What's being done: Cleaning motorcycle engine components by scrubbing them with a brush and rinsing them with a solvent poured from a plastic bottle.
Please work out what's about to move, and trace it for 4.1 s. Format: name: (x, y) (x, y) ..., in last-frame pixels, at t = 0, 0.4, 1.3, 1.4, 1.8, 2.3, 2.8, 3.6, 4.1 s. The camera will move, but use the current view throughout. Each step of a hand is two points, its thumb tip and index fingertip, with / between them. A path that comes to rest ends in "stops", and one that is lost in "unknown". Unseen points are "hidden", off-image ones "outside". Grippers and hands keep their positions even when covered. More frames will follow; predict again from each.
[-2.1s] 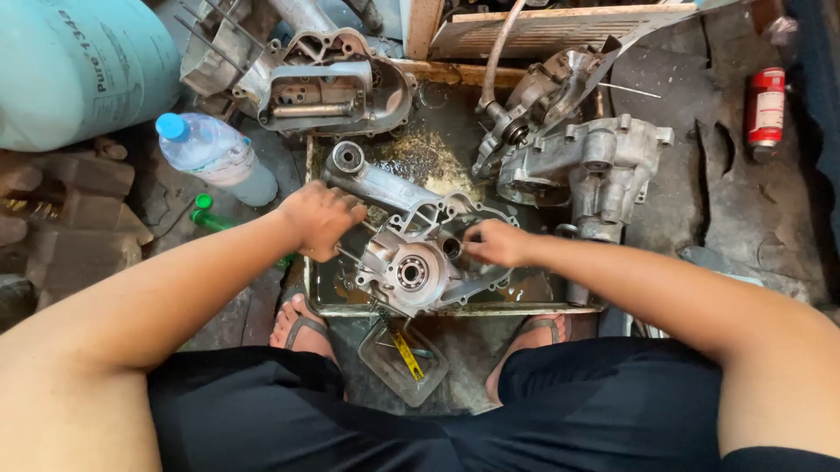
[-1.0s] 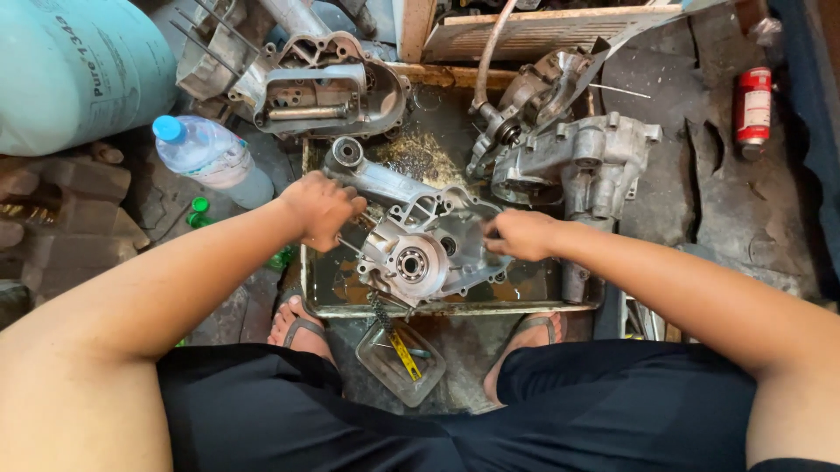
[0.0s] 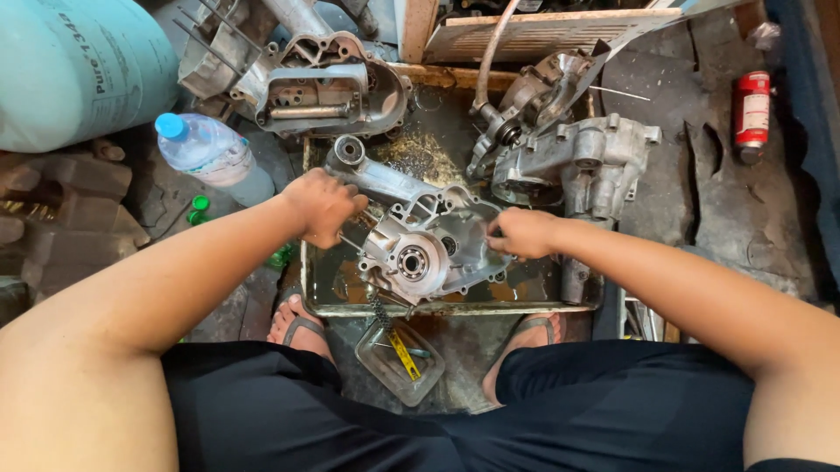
black-handled paintbrush: (490, 237) (473, 235) (486, 222) (490, 240) (484, 232) (462, 239) (462, 235) (493, 231) (487, 225)
right hand: (487, 243)/(493, 244) (476, 229)/(468, 239) (488, 234)/(503, 237) (489, 244)/(504, 258) (482, 237)/(487, 241) (456, 247)/(458, 248) (459, 242)/(463, 245) (493, 240)/(502, 242) (483, 234)/(488, 229)

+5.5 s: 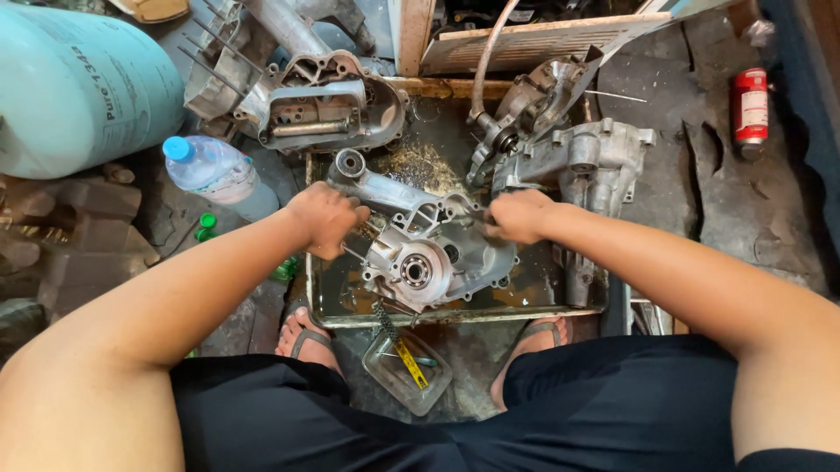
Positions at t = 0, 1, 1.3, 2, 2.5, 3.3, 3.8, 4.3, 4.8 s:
silver crankcase half with bearing: (421, 246) (421, 245) (421, 244) (421, 247) (411, 267) (409, 268) (414, 263) (417, 256) (416, 256)
black-handled paintbrush: (484, 222) (484, 219) (489, 222) (472, 237) (459, 262) (459, 254) (468, 268) (490, 255) (491, 249)
left hand: (340, 244)/(354, 221) (340, 242)/(355, 218) (341, 241)/(353, 218) (337, 250)/(352, 221) (328, 274)/(346, 241) (329, 277)/(343, 247) (333, 270)/(347, 238) (335, 258)/(349, 232) (333, 257)/(349, 234)
right hand: (485, 237)/(501, 235) (482, 230)/(498, 234) (490, 239)/(506, 243) (464, 238)/(459, 238) (464, 276)/(469, 270) (459, 249)/(454, 258) (460, 262)/(460, 277) (482, 265)/(481, 266) (481, 256)/(483, 265)

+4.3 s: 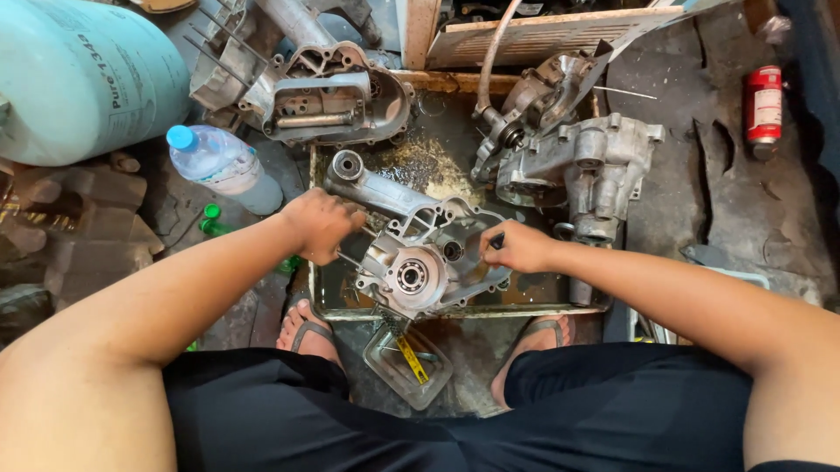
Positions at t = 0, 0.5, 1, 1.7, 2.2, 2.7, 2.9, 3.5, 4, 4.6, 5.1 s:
black-handled paintbrush: (491, 250) (492, 244) (484, 248) (487, 234) (473, 239) (465, 240) (466, 242) (477, 238) (504, 229) (493, 225) (499, 235)
left hand: (336, 250)/(350, 224) (333, 249)/(350, 226) (333, 248)/(351, 218) (334, 249)/(355, 216) (337, 243)/(355, 217) (338, 241)/(357, 214) (338, 239)/(356, 215) (335, 238)/(358, 215) (336, 236)/(357, 213) (340, 233)/(364, 209) (339, 232)/(366, 207)
right hand: (483, 260)/(482, 262) (482, 251)/(483, 260) (480, 250)/(479, 256) (484, 243)/(494, 244) (469, 241)/(474, 243) (460, 249)/(462, 253) (460, 247)/(467, 249) (471, 250)/(477, 252) (500, 237)/(506, 234) (490, 231)/(502, 234) (495, 237)/(503, 244)

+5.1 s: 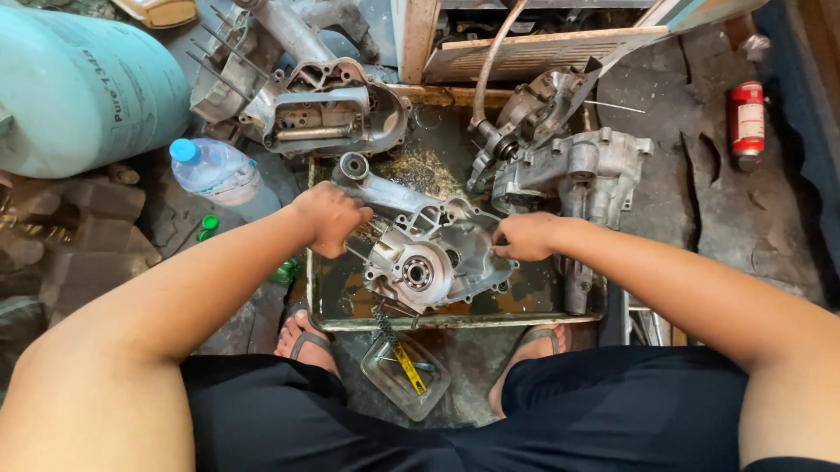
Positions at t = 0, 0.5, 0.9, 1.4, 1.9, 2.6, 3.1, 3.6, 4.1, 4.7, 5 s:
silver crankcase half with bearing: (423, 248) (437, 224) (437, 222) (423, 249) (419, 250) (421, 250) (442, 237) (446, 234) (451, 227) (451, 229) (450, 240)
black-handled paintbrush: (497, 244) (505, 230) (499, 216) (470, 214) (456, 210) (455, 208) (469, 194) (475, 191) (477, 177) (490, 188) (467, 242)
left hand: (340, 241)/(366, 217) (363, 215)/(376, 189) (365, 213)/(375, 187) (347, 247)/(355, 219) (344, 256)/(350, 226) (340, 259)/(351, 230) (360, 247)/(374, 214) (364, 237)/(382, 208) (366, 228)/(397, 189) (353, 212)/(383, 176) (348, 233)/(379, 211)
right hand: (493, 246)/(501, 252) (504, 237)/(520, 243) (499, 218)/(491, 226) (472, 227)/(473, 210) (454, 229)/(447, 205) (463, 227)/(447, 210) (479, 203)/(465, 190) (476, 192)/(473, 187) (472, 172)/(472, 173) (491, 186)/(484, 191) (464, 245)/(464, 244)

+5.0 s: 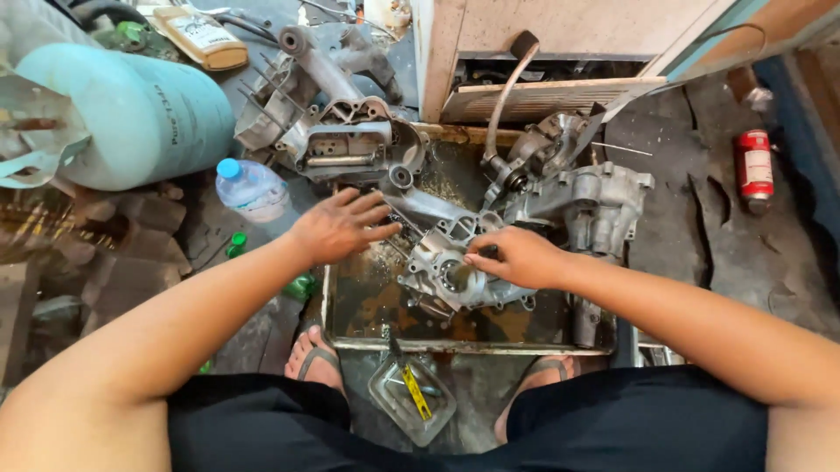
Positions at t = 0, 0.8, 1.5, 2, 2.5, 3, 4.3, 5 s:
black-handled paintbrush: (474, 260) (461, 248) (453, 240) (467, 260) (475, 252) (458, 232) (441, 247) (447, 239)
right hand: (471, 261)/(471, 262) (455, 244)/(456, 246) (445, 239)/(447, 240) (459, 272)/(466, 275) (467, 261)/(475, 267) (448, 231)/(452, 232) (429, 253)/(436, 255) (440, 230)/(440, 245)

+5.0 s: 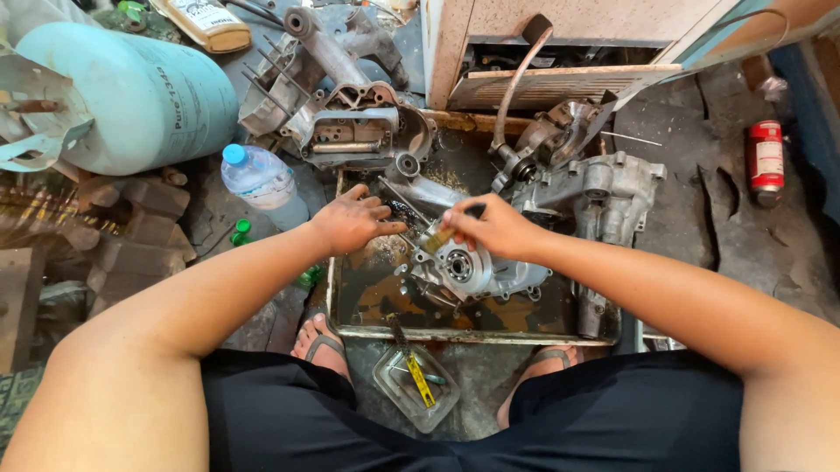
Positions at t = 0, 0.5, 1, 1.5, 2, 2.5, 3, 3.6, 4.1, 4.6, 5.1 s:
black-handled paintbrush: (454, 227) (461, 230) (460, 237) (475, 243) (473, 237) (445, 247) (384, 201) (406, 158) (506, 174) (622, 194) (760, 217)
clear plastic bottle with blue cap: (265, 185) (265, 185) (265, 185) (265, 185) (265, 185) (265, 185) (254, 181) (231, 152) (509, 137) (607, 213) (597, 254)
left hand: (377, 227)/(398, 229) (377, 226)/(398, 229) (373, 227)/(396, 228) (378, 223)/(397, 223) (343, 259)/(344, 253) (263, 313)/(263, 309) (261, 197)/(212, 143) (223, 141)/(193, 94) (534, 69)/(502, 9) (546, 176)/(532, 154) (494, 229)/(535, 230)
right hand: (447, 218)/(447, 233) (448, 232)/(448, 231) (456, 245)/(469, 246) (465, 243)/(471, 251) (464, 241)/(477, 243) (433, 241)/(442, 253) (378, 178)/(382, 192) (374, 179)/(373, 169) (512, 212)/(507, 149) (660, 291)/(636, 233) (700, 263)/(668, 243)

